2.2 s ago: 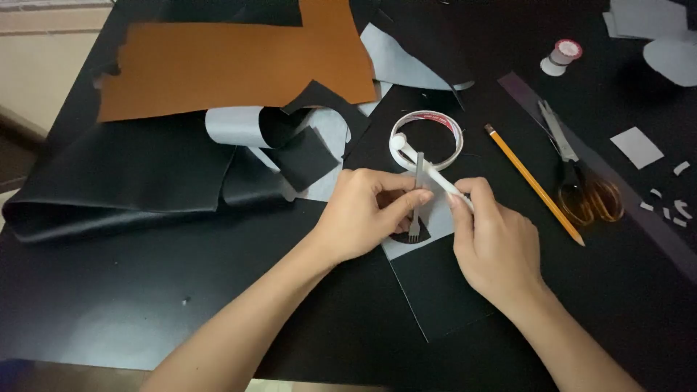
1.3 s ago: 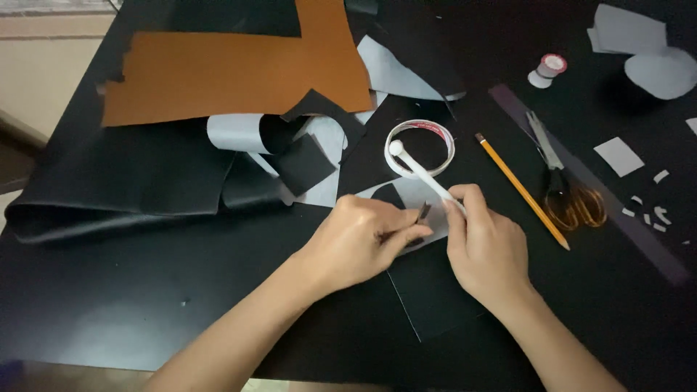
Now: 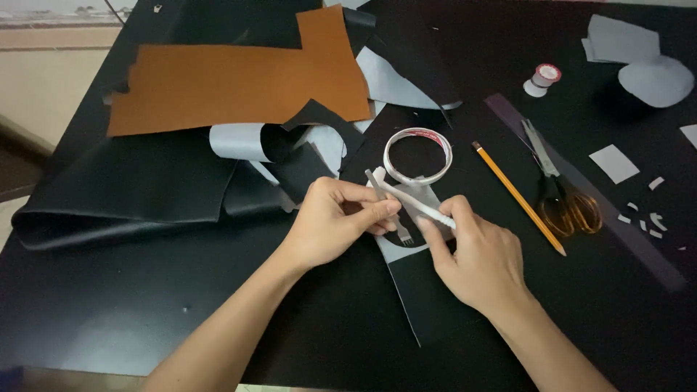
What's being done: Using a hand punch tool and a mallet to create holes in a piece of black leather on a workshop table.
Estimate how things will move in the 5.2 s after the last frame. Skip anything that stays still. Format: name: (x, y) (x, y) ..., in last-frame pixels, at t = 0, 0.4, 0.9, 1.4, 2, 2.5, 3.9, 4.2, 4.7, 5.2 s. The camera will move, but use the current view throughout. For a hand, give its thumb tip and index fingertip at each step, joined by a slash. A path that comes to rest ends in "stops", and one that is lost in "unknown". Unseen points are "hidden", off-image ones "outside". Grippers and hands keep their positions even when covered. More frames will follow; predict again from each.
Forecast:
metal pronged hand punch: (388, 207) (376, 187) (370, 185) (411, 213) (410, 212) (410, 211) (407, 221) stops
white mallet: (416, 203) (413, 205) (416, 204) (419, 195) (420, 194) (420, 194) (492, 201) (521, 184) (485, 213) (475, 222)
left hand: (400, 204)/(403, 210) (383, 183)/(391, 193) (383, 184)/(386, 183) (420, 222)/(431, 208) (422, 221)/(431, 208) (418, 223)/(427, 213) (412, 240)/(416, 234) (412, 242)/(419, 233) (416, 241)/(406, 243) (414, 241)/(411, 242)
right hand: (426, 227)/(439, 219) (419, 233)/(437, 222) (430, 224)/(442, 221) (440, 220)/(444, 216) (436, 219)/(443, 215) (438, 219)/(442, 214) (532, 236)/(526, 228) (552, 225)/(552, 212) (525, 257)/(522, 253) (511, 257)/(497, 247)

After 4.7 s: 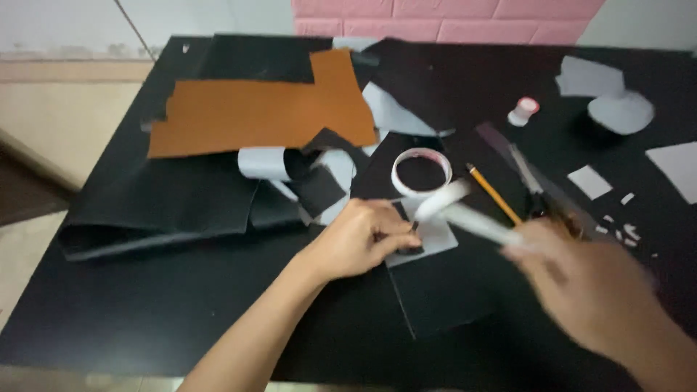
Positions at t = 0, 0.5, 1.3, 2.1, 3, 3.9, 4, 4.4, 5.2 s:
metal pronged hand punch: (414, 231) (411, 231) (432, 245) (423, 233) (423, 238) (429, 238) (429, 237) stops
white mallet: (479, 224) (471, 231) (440, 204) (430, 233) stops
black and grey leather workpiece with rounded patch: (427, 258) (427, 258) (444, 272) (440, 274) stops
left hand: (421, 246)/(412, 249) (419, 246)/(416, 249) (443, 253)/(445, 254) (437, 231)/(429, 254) (434, 234)/(423, 257) (440, 241)/(437, 253) (441, 239)/(434, 256) (433, 232)/(427, 251) (439, 238)/(439, 246)
right hand: (516, 262)/(514, 260) (504, 261)/(492, 253) (455, 235)/(451, 238) (440, 256)/(456, 250) (439, 248)/(456, 251) (446, 247)/(458, 247) (445, 247)/(458, 248) (441, 244)/(457, 249) (446, 249)/(458, 253)

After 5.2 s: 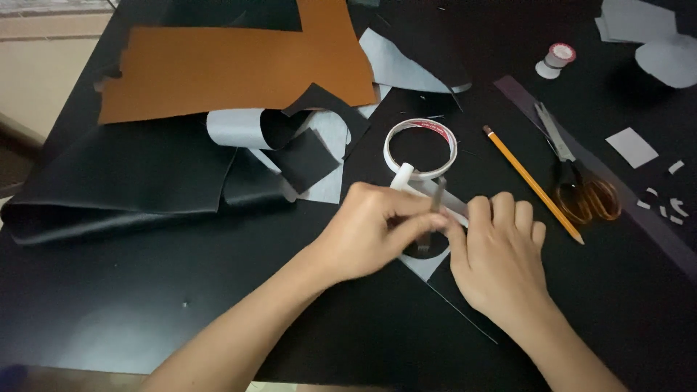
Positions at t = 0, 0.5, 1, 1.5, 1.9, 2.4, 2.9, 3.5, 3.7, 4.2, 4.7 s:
metal pronged hand punch: (432, 213) (434, 218) (436, 219) (441, 222) (441, 222) (442, 226) (429, 213) (435, 217) (435, 217) (436, 217) (439, 221)
left hand: (449, 219)/(449, 228) (445, 232)/(438, 237) (445, 231)/(454, 226) (449, 240)/(440, 242) (449, 240)/(445, 240) (449, 246)/(459, 235) (442, 222)/(451, 214) (448, 229)/(459, 219) (447, 227)/(460, 218) (449, 231)/(463, 218) (450, 237)/(455, 229)

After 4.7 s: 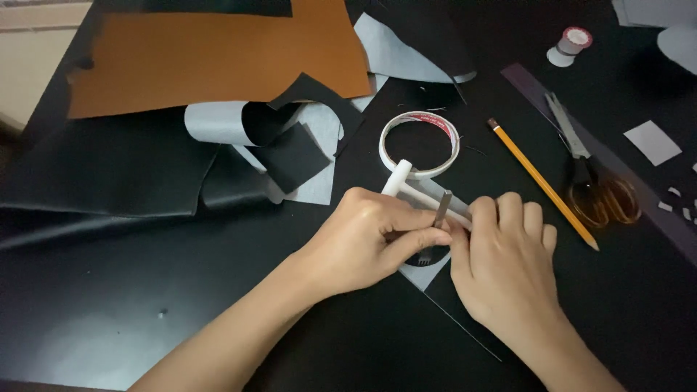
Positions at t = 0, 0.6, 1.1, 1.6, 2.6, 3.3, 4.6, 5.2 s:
metal pronged hand punch: (437, 226) (451, 238) (433, 235) (447, 240) (449, 241) (415, 210) (429, 221) (429, 225)
white mallet: (435, 204) (436, 201) (459, 179) (541, 221) (461, 181) (439, 177) stops
left hand: (449, 246)/(455, 235) (458, 259)/(434, 262) (448, 246)/(452, 240) (452, 265)/(448, 260) (444, 254)/(440, 256) (432, 215)/(436, 222) (441, 227)/(431, 244) (437, 234)/(427, 250)
right hand: (452, 233)/(473, 225) (457, 243)/(474, 224) (478, 211)/(477, 232) (589, 274)/(584, 301) (459, 224)/(479, 233) (432, 234)/(462, 215) (443, 232)/(467, 210) (438, 232)/(466, 212)

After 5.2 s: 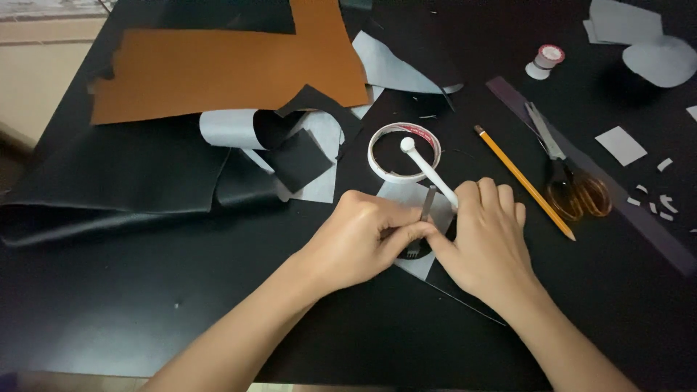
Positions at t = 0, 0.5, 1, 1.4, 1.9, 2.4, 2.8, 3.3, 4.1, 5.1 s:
metal pronged hand punch: (423, 220) (426, 225) (428, 230) (428, 231) (426, 239) (413, 240) (406, 231) (420, 230) (428, 221) (434, 228)
white mallet: (433, 176) (436, 171) (522, 199) (597, 182) (493, 225) (482, 230) (444, 187) (427, 190) stops
black and grey leather workpiece with rounded patch: (438, 255) (438, 255) (438, 255) (438, 255) (438, 255) (438, 255) (442, 254) (452, 244) stops
left hand: (430, 227)/(421, 243) (433, 235)/(428, 240) (437, 252)/(435, 249) (434, 257)/(438, 246) (433, 257)/(434, 251) (423, 257)/(421, 260) (415, 239)/(422, 235) (435, 235)/(437, 243) (439, 224)/(426, 252) (445, 235)/(427, 253)
right hand: (431, 230)/(457, 211) (452, 204)/(458, 212) (554, 247)/(563, 264) (611, 234)/(620, 249) (537, 286)/(554, 273) (524, 275)/(540, 280) (432, 228)/(454, 238) (434, 239)/(455, 228) (434, 241)/(452, 229) (440, 242)/(454, 227)

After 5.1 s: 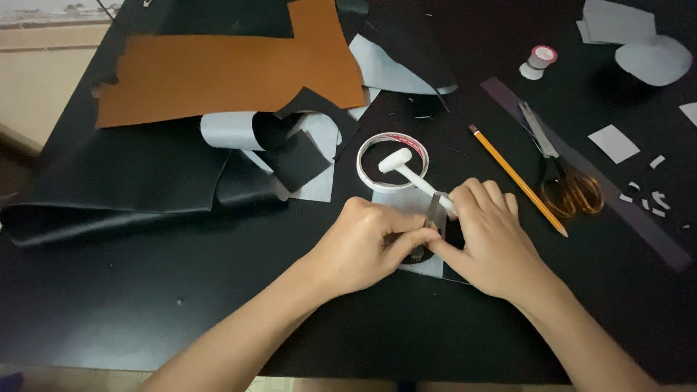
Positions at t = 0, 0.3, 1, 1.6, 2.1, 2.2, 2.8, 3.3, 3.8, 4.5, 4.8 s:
metal pronged hand punch: (427, 225) (426, 225) (425, 232) (431, 233) (431, 234) (431, 236) (426, 241) (410, 243) (398, 220) (416, 224) (417, 224)
white mallet: (425, 186) (425, 185) (564, 158) (509, 217) (500, 223) (567, 196) (493, 226) (441, 182) (410, 186) stops
black and grey leather workpiece with rounded patch: (445, 241) (445, 241) (445, 241) (445, 241) (445, 241) (445, 241) (445, 241) (445, 241) (419, 266) (421, 274) (421, 274)
left hand: (437, 232)/(420, 249) (435, 232)/(422, 247) (432, 255)/(431, 242) (433, 254)/(429, 254) (434, 255)/(436, 250) (434, 255)/(428, 258) (430, 262)/(428, 254) (420, 257)/(422, 257) (410, 221)/(414, 244) (428, 222)/(424, 241) (428, 227)/(420, 251)
right hand: (435, 240)/(449, 225) (438, 241)/(451, 224) (586, 205)/(576, 237) (562, 270)/(578, 273) (567, 266)/(564, 262) (590, 254)/(589, 254) (544, 273)/(552, 277) (459, 216)/(473, 233) (413, 228)/(441, 214) (428, 233)/(439, 215) (430, 233)/(439, 214)

